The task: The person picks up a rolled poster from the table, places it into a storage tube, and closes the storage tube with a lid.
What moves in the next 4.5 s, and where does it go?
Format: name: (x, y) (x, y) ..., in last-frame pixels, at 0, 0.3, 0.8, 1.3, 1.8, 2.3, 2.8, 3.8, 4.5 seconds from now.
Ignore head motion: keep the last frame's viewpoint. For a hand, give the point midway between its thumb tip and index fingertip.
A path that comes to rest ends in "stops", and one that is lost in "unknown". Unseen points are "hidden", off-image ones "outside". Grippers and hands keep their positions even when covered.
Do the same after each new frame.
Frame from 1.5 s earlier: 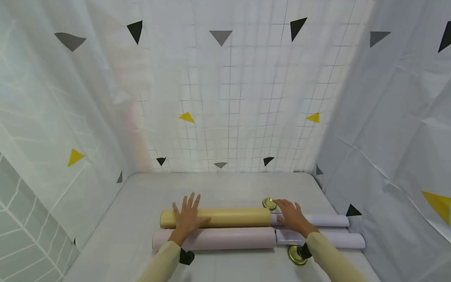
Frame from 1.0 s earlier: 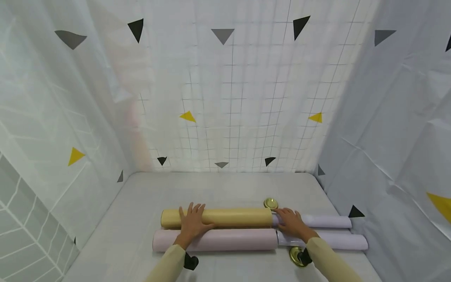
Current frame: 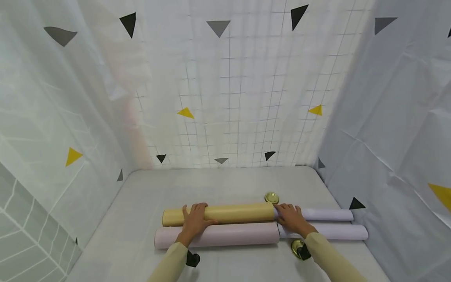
rolled white poster: (314, 215) (314, 215) (312, 211) (310, 209) (306, 210) (307, 209) (306, 210) (289, 207) (283, 205)
right hand: (280, 213) (280, 212) (279, 204) (276, 203) (277, 203) (290, 204) (301, 211) (284, 207) (277, 203)

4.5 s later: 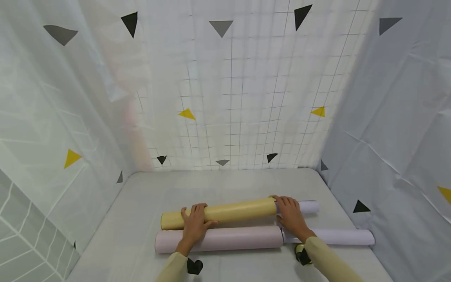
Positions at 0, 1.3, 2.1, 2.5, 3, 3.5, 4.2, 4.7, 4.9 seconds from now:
rolled white poster: (286, 208) (283, 206) (279, 205) (276, 205) hidden hidden hidden hidden hidden
gold metal lid: (273, 197) (273, 197) (273, 197) (273, 197) (273, 197) (273, 197) (273, 197) (277, 202) (279, 207)
right hand: (280, 206) (292, 205) (281, 206) (280, 204) (276, 204) (276, 203) (281, 208) (283, 212) (286, 212)

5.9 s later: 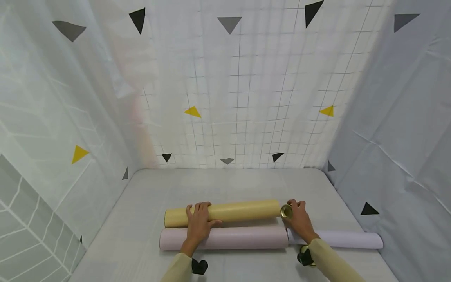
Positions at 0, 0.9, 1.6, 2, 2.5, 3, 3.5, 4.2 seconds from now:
right hand: (291, 210) (291, 210) (286, 202) (282, 200) (280, 199) (276, 195) stops

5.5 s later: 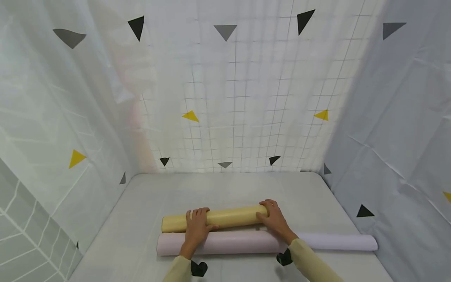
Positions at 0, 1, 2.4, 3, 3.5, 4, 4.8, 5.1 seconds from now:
pink storage tube: (221, 243) (221, 243) (221, 240) (221, 239) (219, 234) stops
rolled white poster: (331, 242) (331, 242) (331, 242) (332, 241) (324, 228) (316, 222) (306, 217) (304, 216)
left hand: (218, 218) (236, 229) (239, 241) (238, 240) (236, 232) (235, 228) stops
right hand: (263, 209) (262, 204) (293, 227) (296, 233) (288, 217) (282, 214) (302, 211) (314, 217)

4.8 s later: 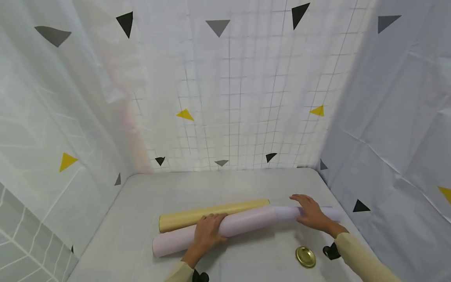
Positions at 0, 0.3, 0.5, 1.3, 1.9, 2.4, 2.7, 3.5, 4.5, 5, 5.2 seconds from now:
rolled white poster: (303, 214) (301, 213) (300, 214) (294, 213) (287, 211) (285, 212) (286, 212) (284, 211) (277, 214) hidden hidden
right hand: (299, 208) (311, 214) (315, 216) (306, 213) (292, 212) (287, 213) (300, 209) (294, 210) (275, 214) (274, 211) (274, 210)

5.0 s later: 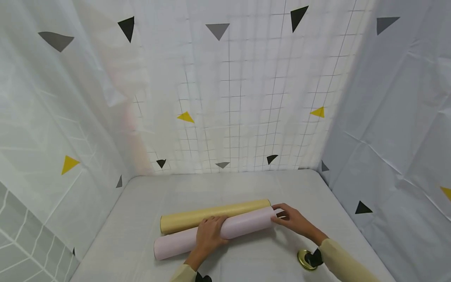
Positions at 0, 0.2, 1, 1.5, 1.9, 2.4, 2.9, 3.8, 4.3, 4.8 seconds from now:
gold metal lid: (307, 259) (307, 259) (307, 259) (307, 259) (307, 259) (307, 259) (303, 253) (288, 237) (288, 227) (285, 229)
right hand: (275, 213) (275, 211) (286, 217) (305, 235) (306, 235) (301, 244) (303, 243) (292, 237) (291, 228) (290, 226)

